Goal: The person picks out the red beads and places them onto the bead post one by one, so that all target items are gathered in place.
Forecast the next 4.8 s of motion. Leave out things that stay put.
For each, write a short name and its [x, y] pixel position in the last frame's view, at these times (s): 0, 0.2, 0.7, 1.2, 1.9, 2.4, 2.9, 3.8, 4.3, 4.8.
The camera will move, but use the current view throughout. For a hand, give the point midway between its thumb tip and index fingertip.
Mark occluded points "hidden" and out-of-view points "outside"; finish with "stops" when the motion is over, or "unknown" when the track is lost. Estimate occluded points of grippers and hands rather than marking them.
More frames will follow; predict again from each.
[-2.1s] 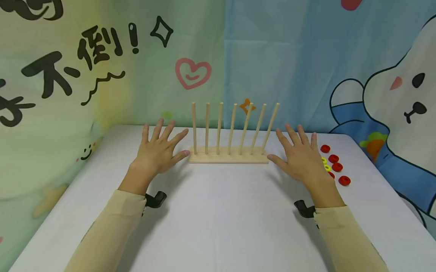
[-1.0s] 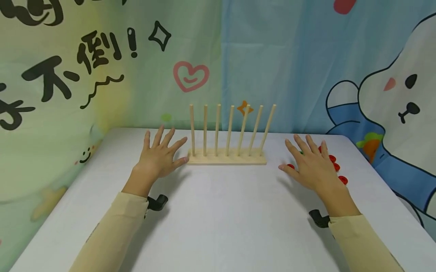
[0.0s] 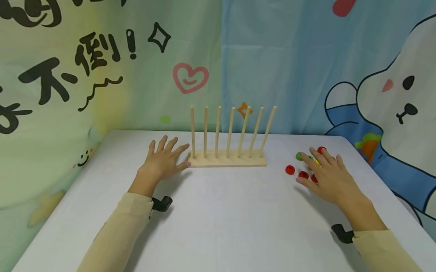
red bead: [290, 170] [290, 170] [290, 170] [290, 170] [290, 170] [290, 170] [282, 168] [280, 167] [273, 168] [260, 161]
right hand: [302, 167] [305, 169] [305, 174] [300, 171] [297, 173] [288, 174] [283, 172] [280, 169] [273, 170] [260, 162]

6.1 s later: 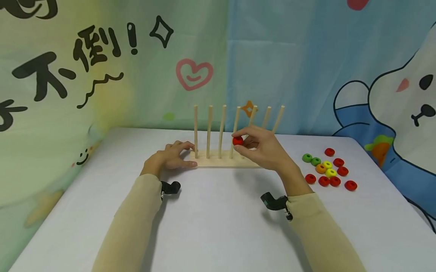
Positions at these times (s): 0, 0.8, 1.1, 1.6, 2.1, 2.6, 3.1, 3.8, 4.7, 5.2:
red bead: [238, 141] [218, 132] [208, 126] [199, 114] [197, 104] [196, 155] stops
right hand: [240, 144] [222, 136] [212, 129] [202, 117] [198, 107] [197, 106] [211, 122] [248, 142] [271, 147] [286, 150]

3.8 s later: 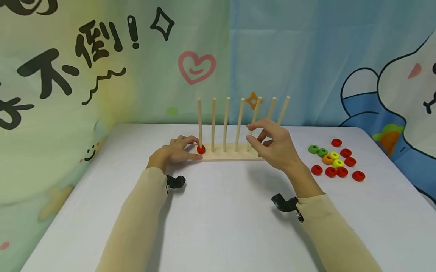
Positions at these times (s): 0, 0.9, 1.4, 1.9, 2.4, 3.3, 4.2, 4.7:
right hand: [253, 134] [276, 139] [292, 142] [297, 149] [309, 156] [319, 164] [313, 171] [310, 162]

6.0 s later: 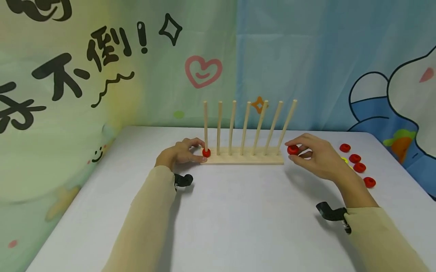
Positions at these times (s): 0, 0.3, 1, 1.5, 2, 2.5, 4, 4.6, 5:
red bead: [293, 150] [287, 146] [268, 138] [253, 135] [239, 130] [227, 125] [206, 102] [206, 148] [206, 148]
right hand: [292, 152] [286, 146] [267, 142] [253, 138] [239, 134] [228, 128] [205, 104] [209, 113] [220, 120]

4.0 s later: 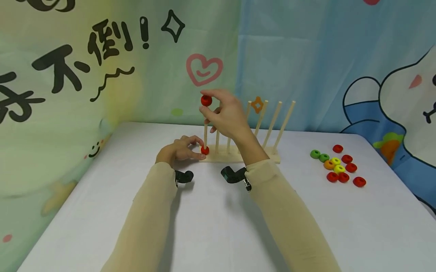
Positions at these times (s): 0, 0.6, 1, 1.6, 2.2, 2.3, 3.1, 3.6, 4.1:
red bead: [206, 100] [205, 146] stops
right hand: [207, 102] [211, 111] [222, 118] [243, 139] [254, 146] [258, 148] [288, 152] [300, 157] [311, 165]

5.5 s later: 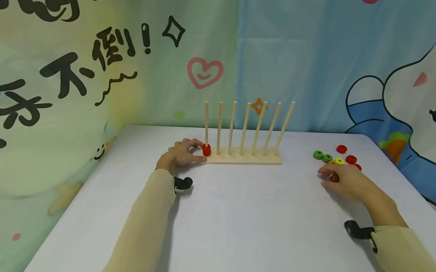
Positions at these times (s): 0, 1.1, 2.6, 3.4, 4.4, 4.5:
red bead: [334, 178] [329, 170] [299, 146] [286, 139] [250, 135] [246, 135]
right hand: [321, 178] [324, 171] [298, 147] [284, 141] [252, 138] [248, 138]

